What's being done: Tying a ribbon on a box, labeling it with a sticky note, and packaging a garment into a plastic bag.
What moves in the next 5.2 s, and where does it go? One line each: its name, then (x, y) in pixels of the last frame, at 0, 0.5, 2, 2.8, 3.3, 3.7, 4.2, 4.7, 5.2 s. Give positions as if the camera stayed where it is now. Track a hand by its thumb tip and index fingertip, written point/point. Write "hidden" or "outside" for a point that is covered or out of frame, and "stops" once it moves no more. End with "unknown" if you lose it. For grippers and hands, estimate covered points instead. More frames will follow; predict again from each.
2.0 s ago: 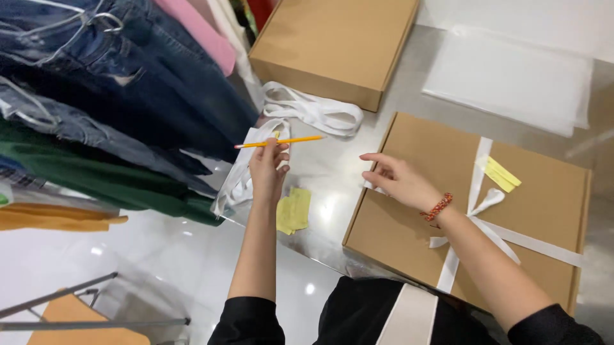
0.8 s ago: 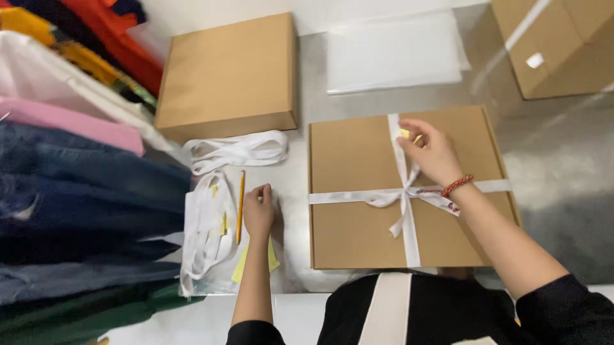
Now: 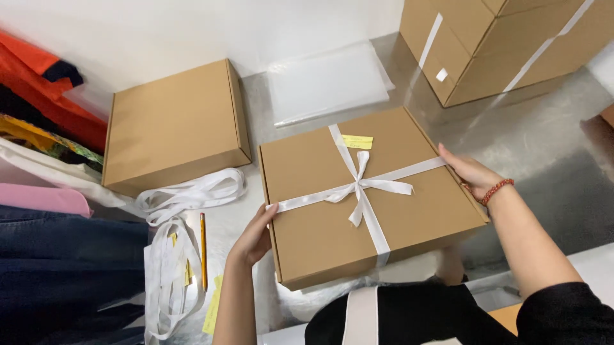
cardboard box with white ribbon bow and yellow note: (363, 192) (382, 110) outside hidden hidden hidden hidden hidden hidden
clear plastic bag: (328, 83) (328, 83) (328, 83) (328, 83) (328, 83) (328, 83) (328, 83) (335, 71) (327, 60)
left hand: (276, 199)/(268, 201) (260, 147)/(271, 141) outside (322, 154)/(316, 144) (272, 192)/(267, 185) (271, 194)/(267, 187) (291, 162)/(288, 156) (296, 117)/(286, 115) (287, 105)/(274, 90)
right hand: (445, 151)/(443, 168) (533, 71)/(474, 85) outside (422, 16)/outside (313, 145)/(317, 116) (324, 163)/(326, 141) (391, 99)/(397, 90) (401, 89)/(404, 87) (389, 71)/(394, 69)

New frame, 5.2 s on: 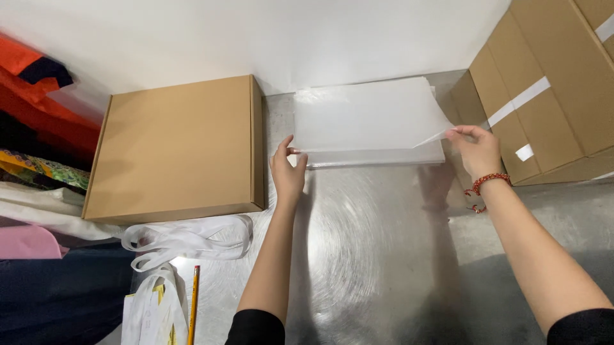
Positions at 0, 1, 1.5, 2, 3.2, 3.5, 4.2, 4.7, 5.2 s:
clear plastic bag: (369, 117) (392, 211) (406, 331) (392, 342) (390, 236) (399, 269) (418, 286) (420, 287) (414, 291)
left hand: (307, 158)/(292, 137) (313, 211)/(297, 172) (317, 301)/(291, 261) (299, 273)/(287, 245) (308, 239)/(284, 219) (307, 292)/(297, 268) (350, 316)/(344, 316) (352, 318)/(347, 319) (340, 320)/(335, 322)
right hand: (444, 133)/(452, 131) (477, 183)/(466, 173) (480, 304)/(472, 294) (466, 265)/(468, 258) (459, 248)/(466, 228) (463, 286)/(465, 268) (355, 329)/(350, 326) (362, 322)/(362, 320) (430, 299)/(431, 304)

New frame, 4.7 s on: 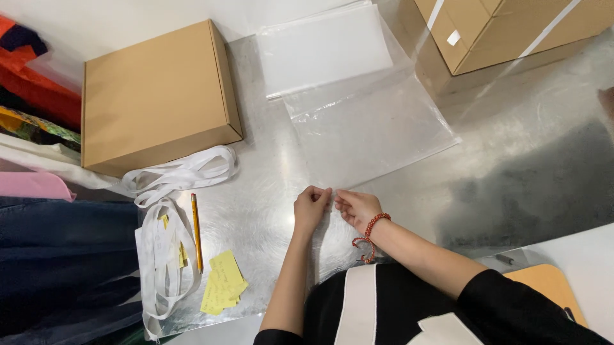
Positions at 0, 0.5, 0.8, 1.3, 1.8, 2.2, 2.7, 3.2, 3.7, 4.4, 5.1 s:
clear plastic bag: (357, 113) (351, 115) (344, 116) (351, 110) (359, 121) (364, 126) (352, 119) (364, 101) (363, 79) (382, 69) (369, 71)
left hand: (330, 192)/(328, 197) (320, 195)/(318, 201) (311, 195)/(301, 189) (353, 182)/(356, 154) (360, 176)/(370, 139) (356, 179)/(365, 143) (362, 178)/(377, 137) (376, 172)/(388, 140) (395, 167)/(388, 144) (405, 164)/(391, 134) (402, 163)/(386, 136)
right hand: (337, 190)/(339, 194) (386, 159)/(389, 164) (429, 143)/(432, 150) (417, 131)/(408, 128) (335, 138)/(326, 111) (340, 131)/(333, 106) (329, 132)/(322, 97) (378, 161)/(382, 136) outside outside (612, 165)/outside

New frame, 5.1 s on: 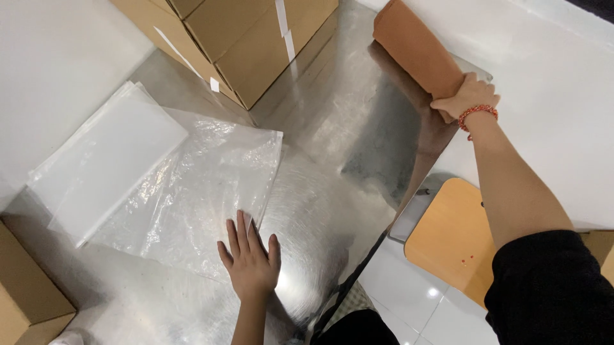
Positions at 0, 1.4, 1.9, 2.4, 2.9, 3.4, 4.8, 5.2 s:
clear plastic bag: (178, 187) (188, 227) (186, 238) (196, 228) (197, 233) (183, 249) (193, 268) (194, 261)
rolled brown garment: (424, 58) (346, 169) (358, 199) (333, 227) (331, 220) (328, 232) (302, 234) (296, 237)
left hand: (273, 237)/(245, 220) (274, 252)/(249, 233) (260, 250)/(242, 234) (294, 250)/(266, 233) (263, 261)/(260, 236) (236, 279)/(240, 255) (260, 300)/(261, 280) (301, 272)/(281, 252)
right hand: (427, 106)/(465, 86) (324, 184)/(334, 148) (356, 231)/(328, 200) (328, 250)/(313, 217) (333, 247)/(305, 229) (327, 260)/(308, 244) (278, 265)/(289, 235) (276, 243)/(280, 232)

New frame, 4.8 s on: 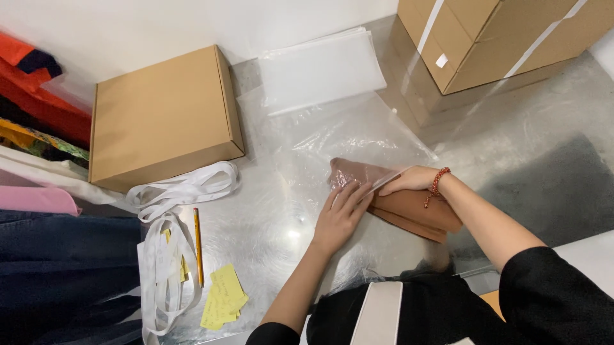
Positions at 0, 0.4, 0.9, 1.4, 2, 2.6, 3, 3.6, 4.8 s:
clear plastic bag: (336, 149) (334, 146) (335, 144) (336, 140) (331, 136) (332, 134) (332, 134) (329, 136) (331, 129)
rolled brown garment: (395, 196) (398, 191) (402, 191) (368, 175) (349, 169) (346, 164) (349, 163) (342, 152) (345, 146)
left hand: (361, 205)/(374, 192) (398, 212)/(403, 184) (393, 211)/(414, 171) (363, 176)/(368, 153) (344, 168)/(343, 147) (337, 156)/(339, 142) (376, 177)/(390, 158) (368, 158)/(374, 144) (348, 183)/(351, 169)
right hand: (378, 197)/(391, 188) (395, 179)/(393, 177) (430, 141)/(431, 149) (433, 153)/(436, 163) (427, 146)/(430, 158) (428, 149)/(427, 161) (414, 158)/(412, 161) (420, 168)/(421, 178) (336, 144)/(353, 161)

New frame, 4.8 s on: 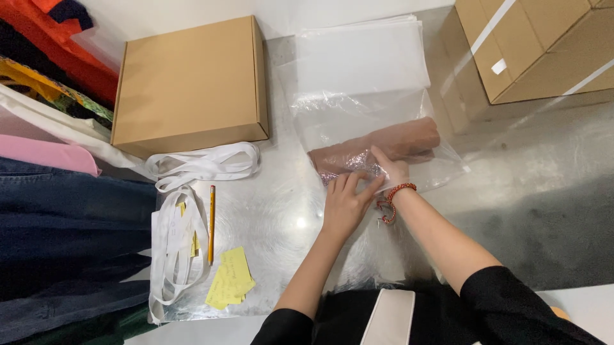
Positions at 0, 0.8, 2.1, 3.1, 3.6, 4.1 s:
clear plastic bag: (365, 129) (365, 112) (386, 136) (376, 129) (374, 139) (374, 136)
rolled brown garment: (374, 149) (346, 104) (369, 90) (353, 74) stops
left hand: (376, 192)/(382, 179) (382, 181)/(397, 155) (347, 177)/(330, 181) (313, 180)/(318, 186) (314, 187)/(308, 191) (332, 129)/(315, 108)
right hand: (366, 145)/(380, 164) (343, 111)/(346, 118) (368, 88)/(372, 102) (389, 136)/(423, 118) (383, 250)/(371, 227) (396, 93)/(400, 67)

